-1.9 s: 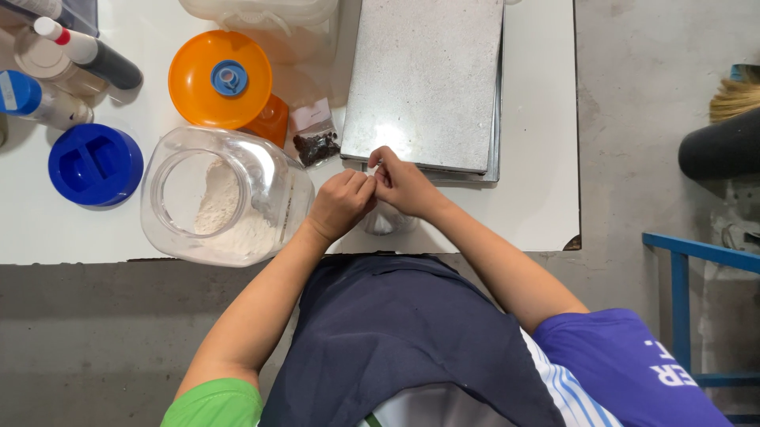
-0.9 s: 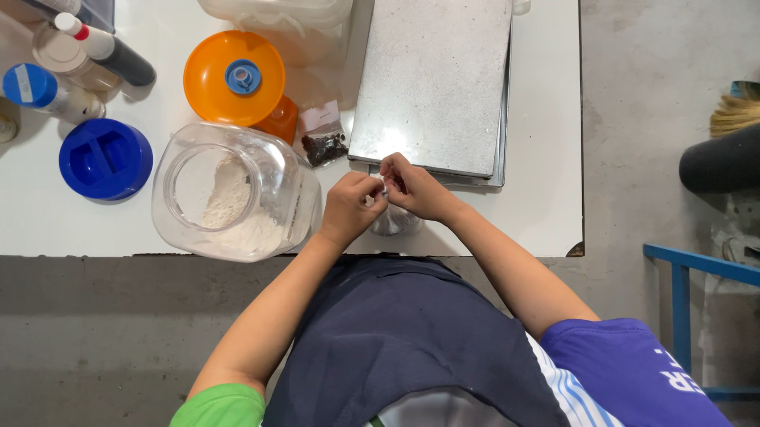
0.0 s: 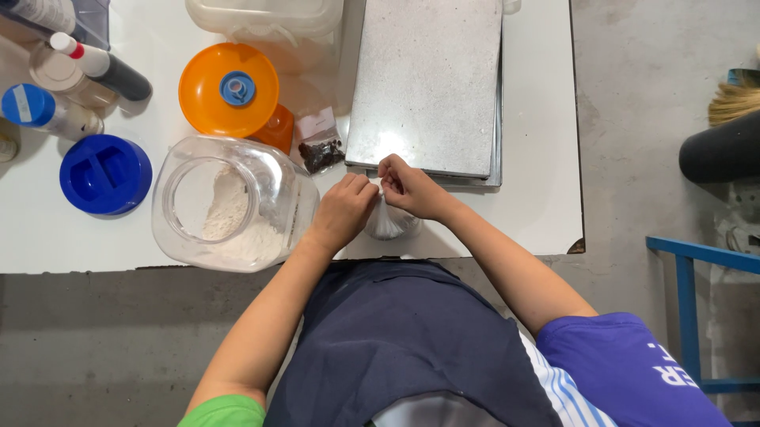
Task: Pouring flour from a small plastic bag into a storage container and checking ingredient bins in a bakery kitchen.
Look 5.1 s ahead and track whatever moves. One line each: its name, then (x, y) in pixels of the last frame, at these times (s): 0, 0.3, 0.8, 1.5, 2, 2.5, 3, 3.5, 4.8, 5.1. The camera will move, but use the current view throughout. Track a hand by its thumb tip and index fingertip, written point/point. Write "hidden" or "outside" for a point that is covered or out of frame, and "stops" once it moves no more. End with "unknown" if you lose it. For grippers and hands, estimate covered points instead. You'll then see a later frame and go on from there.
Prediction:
small plastic flour bag: (389, 217) (394, 222) (392, 220) (394, 222) (388, 218) (395, 216) (389, 206) (387, 204) (328, 245) (310, 239)
left hand: (374, 200)/(372, 199) (377, 201)/(374, 199) (375, 204)/(378, 205) (385, 193)/(384, 192) (378, 186)/(386, 178) (386, 204)/(382, 199) (355, 213)/(352, 211) (375, 186)/(371, 179) (334, 277)/(331, 192) (250, 258)/(306, 206)
right hand: (382, 191)/(383, 179) (383, 192)/(381, 178) (383, 195)/(383, 182) (390, 202)/(382, 181) (393, 207)/(389, 200) (404, 194)/(400, 185) (431, 192)/(429, 189) (405, 183)/(404, 174) (301, 202)/(314, 229) (194, 183)/(229, 185)

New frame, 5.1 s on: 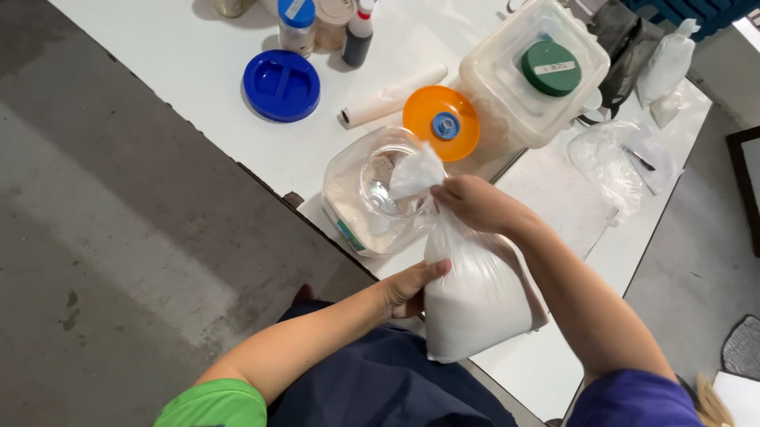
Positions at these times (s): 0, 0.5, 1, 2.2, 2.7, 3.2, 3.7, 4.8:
small plastic flour bag: (475, 285) (454, 264) (432, 229) (421, 190) (436, 181) (420, 189) (428, 185) (442, 179)
left hand: (446, 265)/(465, 255) (398, 209)/(446, 226) (377, 189)/(430, 196) (397, 215)/(377, 168) (443, 206)/(431, 148) (429, 213)/(423, 155) (419, 178)/(414, 152) (429, 182)/(420, 149)
right hand: (435, 184)/(443, 202) (404, 192)/(418, 183) (434, 178)/(436, 182) (443, 220)/(438, 163) (450, 211)/(450, 149) (440, 220)/(450, 162) (449, 216)/(466, 168) (492, 168)/(478, 168)

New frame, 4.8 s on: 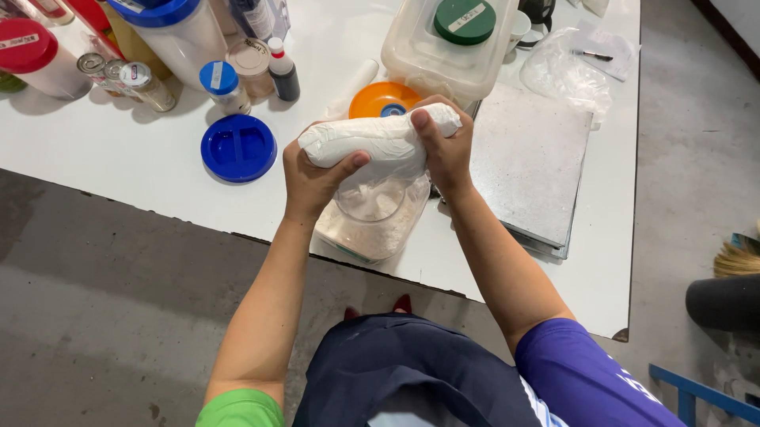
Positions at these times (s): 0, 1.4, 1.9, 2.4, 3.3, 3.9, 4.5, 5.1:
small plastic flour bag: (380, 148) (384, 151) (386, 148) (386, 148) (386, 159) (389, 161) (383, 158) (387, 168)
left hand: (367, 156)/(349, 129) (378, 141)/(365, 122) (380, 138)/(366, 121) (379, 135)/(366, 122) (367, 138)/(355, 127) (374, 134)/(360, 119) (342, 128)/(331, 120) (354, 143)/(353, 137)
right hand: (418, 116)/(412, 122) (420, 101)/(408, 115) (423, 97)/(412, 115) (433, 92)/(415, 107) (452, 103)/(436, 118) (449, 106)/(433, 118) (413, 145)/(408, 122) (414, 129)/(404, 123)

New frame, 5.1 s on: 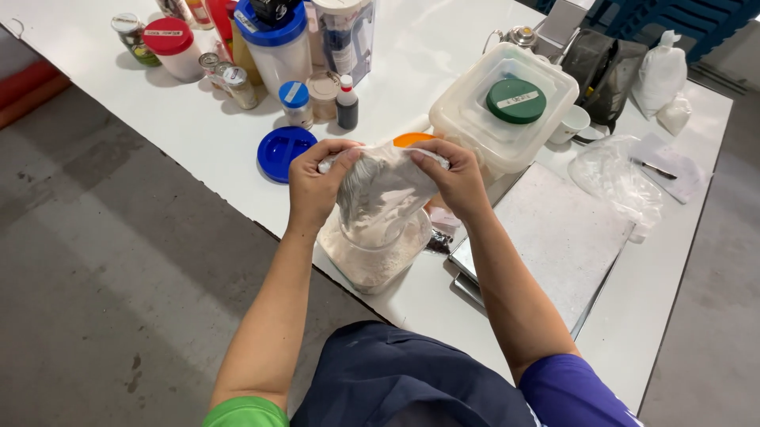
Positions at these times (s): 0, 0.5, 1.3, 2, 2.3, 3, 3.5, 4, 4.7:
left hand: (356, 152)/(357, 148) (352, 152)/(354, 152) (340, 150)/(337, 146) (350, 151)/(341, 145) (355, 152)/(348, 148) (350, 152)/(341, 148) (359, 154)/(351, 148) (368, 148)/(357, 145) (370, 144)/(362, 139)
right hand: (415, 159)/(410, 153) (412, 157)/(402, 160) (420, 147)/(404, 146) (425, 144)/(406, 140) (422, 144)/(409, 141) (433, 138)/(414, 136) (425, 141)/(409, 140) (435, 119)/(415, 120) (415, 140)/(397, 137)

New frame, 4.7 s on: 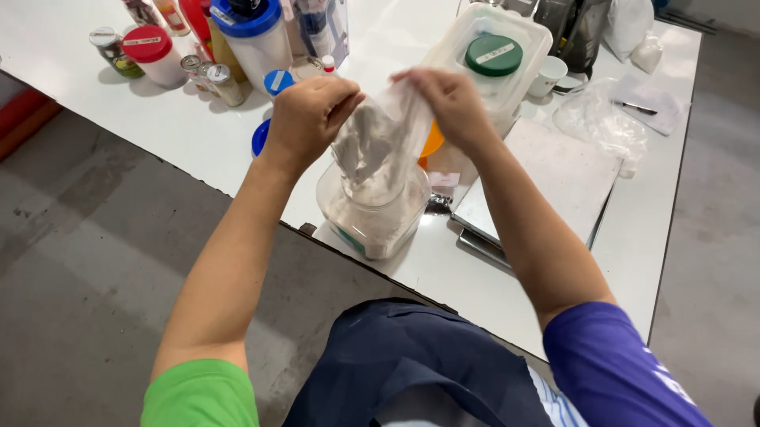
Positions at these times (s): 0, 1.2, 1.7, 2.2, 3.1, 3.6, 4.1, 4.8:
small plastic flour bag: (380, 142) (374, 145) (382, 160) (386, 161) (372, 170) (371, 162) (370, 168) (378, 158)
left hand: (361, 101)/(352, 97) (371, 102)/(364, 102) (371, 156)/(376, 147) (371, 156)/(366, 151) (341, 138)/(336, 139) (353, 162)/(352, 136) (352, 134)/(360, 130) (371, 112)/(374, 108)
right hand: (404, 93)/(386, 96) (397, 141)/(404, 137) (380, 157)/(380, 143) (380, 150)/(393, 127) (399, 161)/(391, 131) (408, 164)/(394, 142) (398, 161)/(402, 145) (396, 183)/(399, 179)

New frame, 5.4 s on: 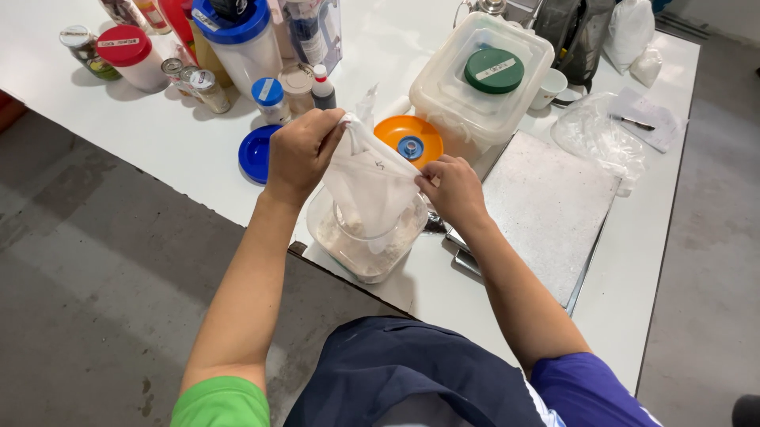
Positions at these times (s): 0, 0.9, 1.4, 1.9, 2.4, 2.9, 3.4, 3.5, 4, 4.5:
small plastic flour bag: (368, 176) (386, 169) (372, 160) (384, 151) (386, 147) (394, 136) (403, 129) (394, 146) (394, 127) (372, 168)
left hand: (344, 124)/(341, 118) (379, 139)/(372, 138) (385, 198)/(351, 142) (386, 193)/(371, 153) (389, 191)/(373, 155) (398, 209)/(386, 160) (399, 210)/(383, 162) (399, 209)/(385, 160) (385, 177)/(380, 151) (338, 152)/(346, 136)
right hand: (417, 182)/(422, 182) (368, 185)/(390, 125) (407, 129)/(408, 118) (402, 138)/(400, 115) (426, 116)/(425, 97) (443, 104)/(443, 94) (454, 97)/(451, 88) (433, 119)/(430, 110) (463, 99)/(459, 93) (425, 188)/(419, 192)

